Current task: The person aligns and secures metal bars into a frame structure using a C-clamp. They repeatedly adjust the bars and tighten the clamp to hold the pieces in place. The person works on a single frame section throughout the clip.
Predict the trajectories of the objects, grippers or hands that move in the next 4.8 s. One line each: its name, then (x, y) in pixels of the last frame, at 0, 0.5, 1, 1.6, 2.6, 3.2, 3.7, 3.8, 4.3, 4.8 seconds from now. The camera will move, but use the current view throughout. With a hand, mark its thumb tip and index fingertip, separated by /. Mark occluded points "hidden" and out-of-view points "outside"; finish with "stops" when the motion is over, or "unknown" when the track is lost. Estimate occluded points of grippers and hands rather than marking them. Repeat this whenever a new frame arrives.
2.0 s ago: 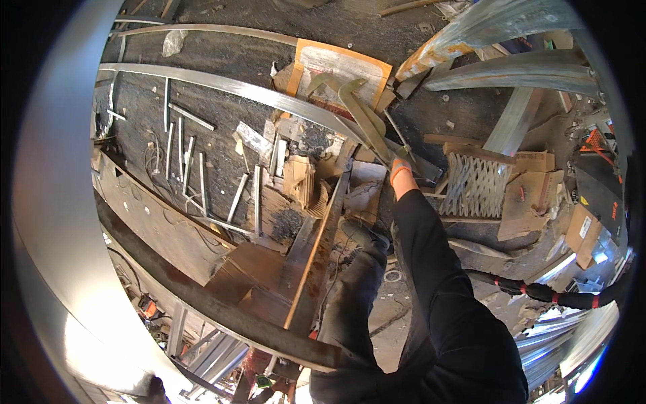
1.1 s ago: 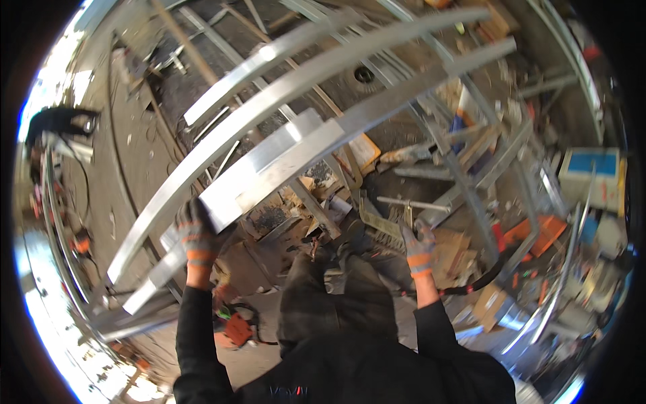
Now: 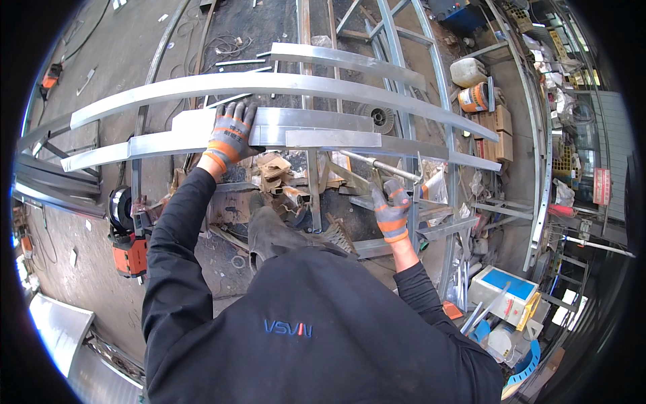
metal C-clamp: (367, 181) (369, 177) (374, 160) (371, 145) (370, 172) (370, 172) (370, 172) (370, 172) (346, 178) (351, 170)
right hand: (372, 190)/(380, 188) (373, 177)/(383, 176) (375, 163)/(385, 164) (366, 157)/(378, 148) (350, 151)/(347, 125) (348, 150)/(345, 132) (348, 149)/(343, 132) (350, 149)/(345, 130) (365, 183)/(348, 154) (346, 153)/(351, 152)

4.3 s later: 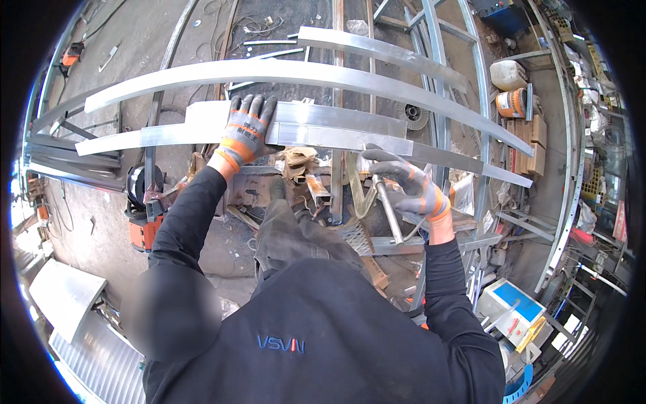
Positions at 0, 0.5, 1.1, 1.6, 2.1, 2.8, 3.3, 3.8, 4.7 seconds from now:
metal C-clamp: (367, 196) (374, 187) (386, 173) (390, 174) (388, 175) (388, 182) (391, 184) (386, 179) (383, 179)
short curved aluminum bar: (296, 113) (296, 114) (291, 113) (291, 113) (286, 117) (266, 107) (255, 64) (263, 62) (261, 60)
left hand: (275, 144)/(272, 97) (273, 145)/(273, 97) (274, 146)/(273, 97) (275, 147)/(272, 101) (279, 114)/(268, 99) (244, 101)/(244, 98) (231, 57)/(230, 60) (234, 59)/(235, 57) (354, 159)/(359, 135)
right hand: (387, 207)/(372, 171) (370, 168)/(377, 167) (393, 136)/(390, 144) (397, 138)/(391, 147) (396, 144)/(392, 149) (397, 154)/(393, 157) (399, 155)/(395, 152) (396, 143)/(391, 151) (386, 157)/(383, 155)

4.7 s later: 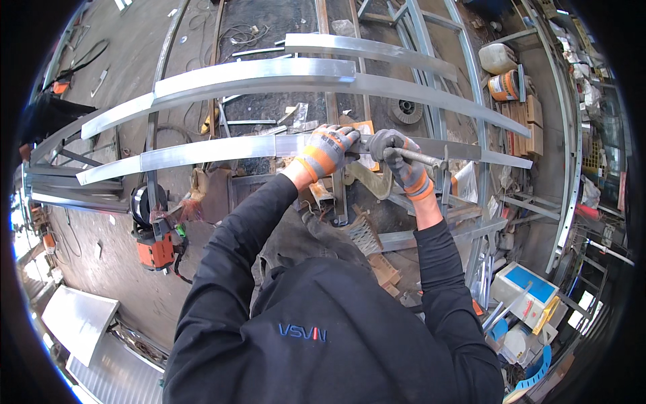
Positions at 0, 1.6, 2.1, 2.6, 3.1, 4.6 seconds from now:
metal C-clamp: (383, 177) (391, 169) stops
short curved aluminum bar: (254, 73) (254, 73) (254, 73) (254, 73) (252, 75) (288, 121)
left hand: (353, 160)/(355, 136) (394, 198)/(386, 167) (396, 199)/(388, 166) (380, 200)/(375, 156) (228, 96)/(224, 65) (262, 126)/(262, 110)
right hand: (383, 156)/(380, 154) (395, 142)/(393, 126) (397, 147)/(398, 127) (401, 157)/(400, 129) (412, 196)/(418, 182) (386, 143)/(379, 109)

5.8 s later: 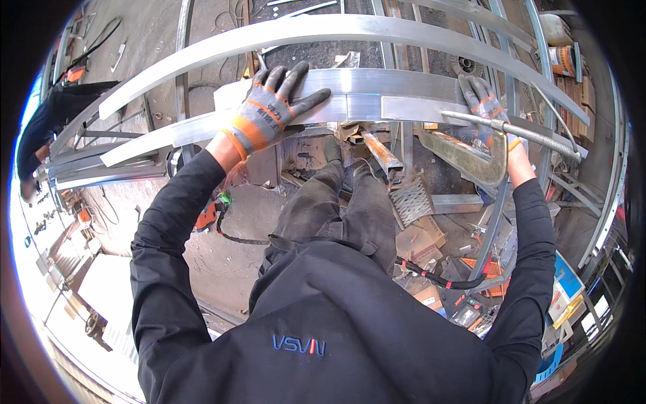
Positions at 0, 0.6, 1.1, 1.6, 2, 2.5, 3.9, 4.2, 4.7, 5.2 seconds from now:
short curved aluminum bar: (345, 81) (340, 81) (353, 79) (362, 78) (361, 79) (365, 78) (354, 114) (349, 81) stops
left hand: (296, 119)/(329, 91) (297, 123)/(301, 70) (291, 122)/(309, 76) (289, 123)/(306, 72) (288, 123)/(302, 72) (293, 119)/(301, 72) (326, 120)/(313, 67) (333, 110)/(319, 69) (353, 124)/(333, 65) (353, 125)/(333, 67)
right hand: (466, 112)/(460, 76) (464, 120)/(465, 78) (467, 120)/(471, 81) (464, 117)/(464, 78) (447, 114)/(453, 77) (460, 113)/(459, 76) (446, 118)/(445, 70) (445, 113)/(442, 77) (443, 105)/(435, 79) (441, 121)/(436, 77)

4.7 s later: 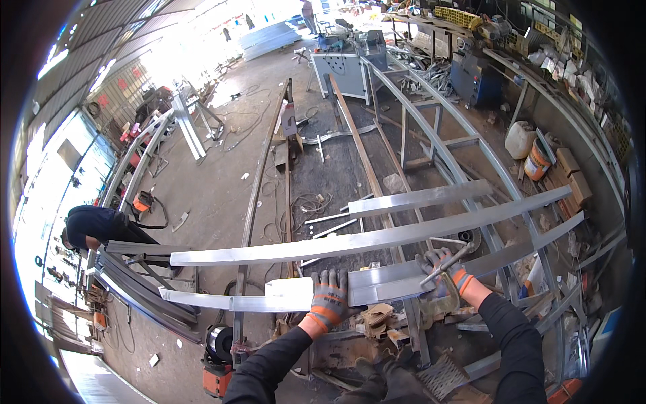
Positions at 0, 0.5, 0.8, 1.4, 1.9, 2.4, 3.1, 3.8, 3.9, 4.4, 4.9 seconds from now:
metal C-clamp: (448, 289) (448, 289) (448, 289) (448, 289) (448, 289) (448, 289) (443, 290) (423, 301) (425, 302) (433, 298) (430, 299)
left hand: (361, 308)/(343, 269) (361, 309)/(343, 270) (358, 308)/(344, 270) (351, 300)/(344, 271) (352, 302)/(343, 270) (353, 303)/(344, 270) (354, 305)/(345, 269) (353, 301)/(346, 271) (351, 300)/(345, 270) stops
right hand: (430, 279)/(420, 263) (434, 292)/(420, 261) (434, 287)/(420, 263) (436, 296)/(419, 257) (435, 295)/(421, 258) (431, 294)/(423, 256) (459, 269)/(447, 252) (478, 275)/(463, 249) (474, 263)/(456, 246) (484, 245)/(462, 234) (468, 260)/(459, 238)

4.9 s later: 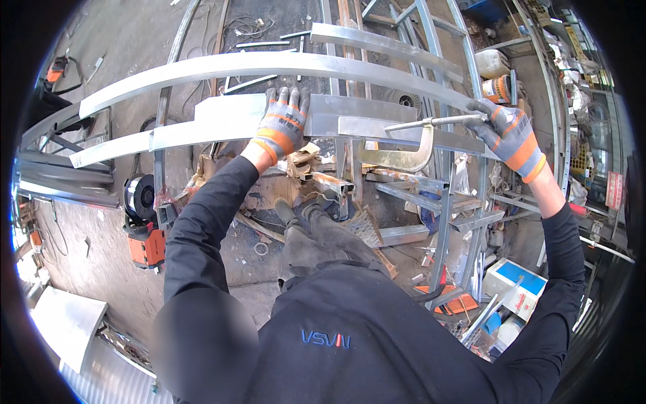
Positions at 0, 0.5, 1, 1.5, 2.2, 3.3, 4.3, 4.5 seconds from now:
metal C-clamp: (422, 150) (413, 139) (440, 139) (432, 129) (411, 133) stops
left hand: (298, 130)/(303, 92) (306, 129)/(301, 95) (306, 135)/(302, 92) (304, 135)/(301, 89) (300, 128)/(303, 90) (301, 128)/(302, 89) (291, 141)/(313, 114) (295, 139)/(314, 108)
right hand: (473, 130)/(472, 105) (475, 129)/(476, 117) (467, 132)/(454, 118) (467, 134)/(454, 118) (473, 107)/(472, 93) (390, 168)/(418, 131) (383, 140)/(390, 101) (387, 143)/(394, 104)

